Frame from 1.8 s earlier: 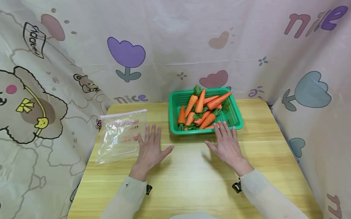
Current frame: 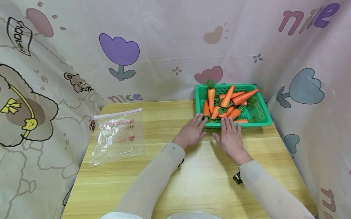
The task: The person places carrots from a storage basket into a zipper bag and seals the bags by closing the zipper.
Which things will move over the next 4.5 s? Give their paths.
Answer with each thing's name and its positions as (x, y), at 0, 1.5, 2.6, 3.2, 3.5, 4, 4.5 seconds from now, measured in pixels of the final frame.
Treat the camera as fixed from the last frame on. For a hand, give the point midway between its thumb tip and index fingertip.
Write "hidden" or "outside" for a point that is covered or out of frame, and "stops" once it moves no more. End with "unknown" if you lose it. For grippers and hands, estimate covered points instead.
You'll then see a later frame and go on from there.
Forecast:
clear zipper bag: (118, 136) (117, 136) (161, 135) (158, 143) (157, 144) stops
left hand: (203, 126) (129, 130) (161, 153) (156, 144) (163, 143) (163, 145) (177, 141)
right hand: (216, 127) (197, 124) (198, 125) (195, 130) (193, 133) (189, 142) (188, 146)

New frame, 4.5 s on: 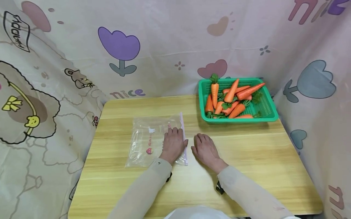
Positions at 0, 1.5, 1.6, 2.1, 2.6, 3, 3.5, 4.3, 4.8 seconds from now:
clear zipper bag: (157, 141) (156, 138) (156, 138) (155, 136) (159, 132) (165, 131) (164, 137) (171, 131) (165, 131)
left hand: (180, 137) (177, 138) (177, 138) (175, 133) (176, 130) (171, 126) (164, 130) (162, 121) (172, 127)
right hand: (191, 143) (191, 144) (191, 144) (188, 136) (183, 126) (190, 127) (181, 128) (191, 132) (188, 126)

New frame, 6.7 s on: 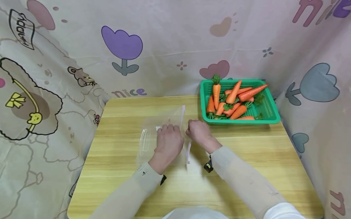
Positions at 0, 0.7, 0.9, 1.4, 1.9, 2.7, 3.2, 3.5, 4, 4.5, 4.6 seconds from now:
clear zipper bag: (163, 139) (164, 135) (162, 135) (165, 134) (160, 133) (160, 133) stops
left hand: (174, 137) (172, 135) (172, 134) (168, 133) stops
right hand: (188, 131) (189, 131) (188, 130) (193, 129) (186, 127) (205, 116) (224, 104) (233, 97) (239, 91) (235, 92) (235, 92)

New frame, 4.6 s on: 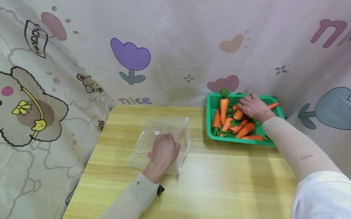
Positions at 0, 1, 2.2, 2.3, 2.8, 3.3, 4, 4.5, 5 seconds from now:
clear zipper bag: (160, 145) (159, 146) (161, 144) (161, 144) (161, 143) (163, 141) (167, 140) (173, 140) (175, 141)
orange carrot with leafy top: (240, 112) (242, 113) (238, 115) (237, 116) (229, 118) (215, 125) (202, 131) (194, 134) (189, 139)
left hand: (169, 147) (169, 147) (169, 145) (168, 144) (168, 142) (170, 140) (173, 139) (180, 139) (180, 136)
right hand: (243, 107) (244, 111) (241, 116) (240, 117) (234, 119) (219, 125) (206, 131) (195, 133) (189, 137)

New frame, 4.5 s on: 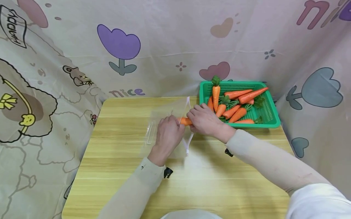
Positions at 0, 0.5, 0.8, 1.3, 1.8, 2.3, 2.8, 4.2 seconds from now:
orange carrot with leafy top: (189, 122) (184, 127) (183, 128) (180, 125) (179, 128) (181, 131) (181, 133) (179, 131)
left hand: (175, 127) (175, 124) (173, 123) (168, 120) (169, 123) (169, 126) stops
right hand: (189, 121) (184, 125) (186, 126) (194, 119) (186, 122) (192, 124) (191, 126) (246, 96)

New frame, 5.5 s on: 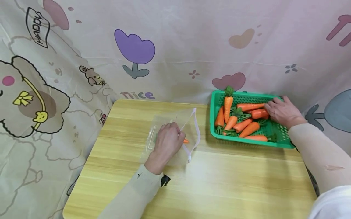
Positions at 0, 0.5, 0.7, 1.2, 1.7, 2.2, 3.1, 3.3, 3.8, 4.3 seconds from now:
clear zipper bag: (172, 138) (172, 138) (172, 138) (172, 137) (176, 137) (181, 137) (185, 137) (182, 137) (174, 139) (174, 137)
large dark orange carrot: (264, 113) (269, 115) (267, 114) (243, 116) (212, 130) (200, 129) (188, 141) (189, 141) (167, 142) (176, 143)
left hand: (175, 135) (175, 135) (175, 134) (175, 133) (176, 132) (181, 132) (175, 128) (179, 130) (179, 129) (176, 129)
right hand: (269, 111) (273, 117) (271, 116) (250, 116) (218, 128) (201, 128) (210, 141) (205, 143) (191, 134) (192, 132)

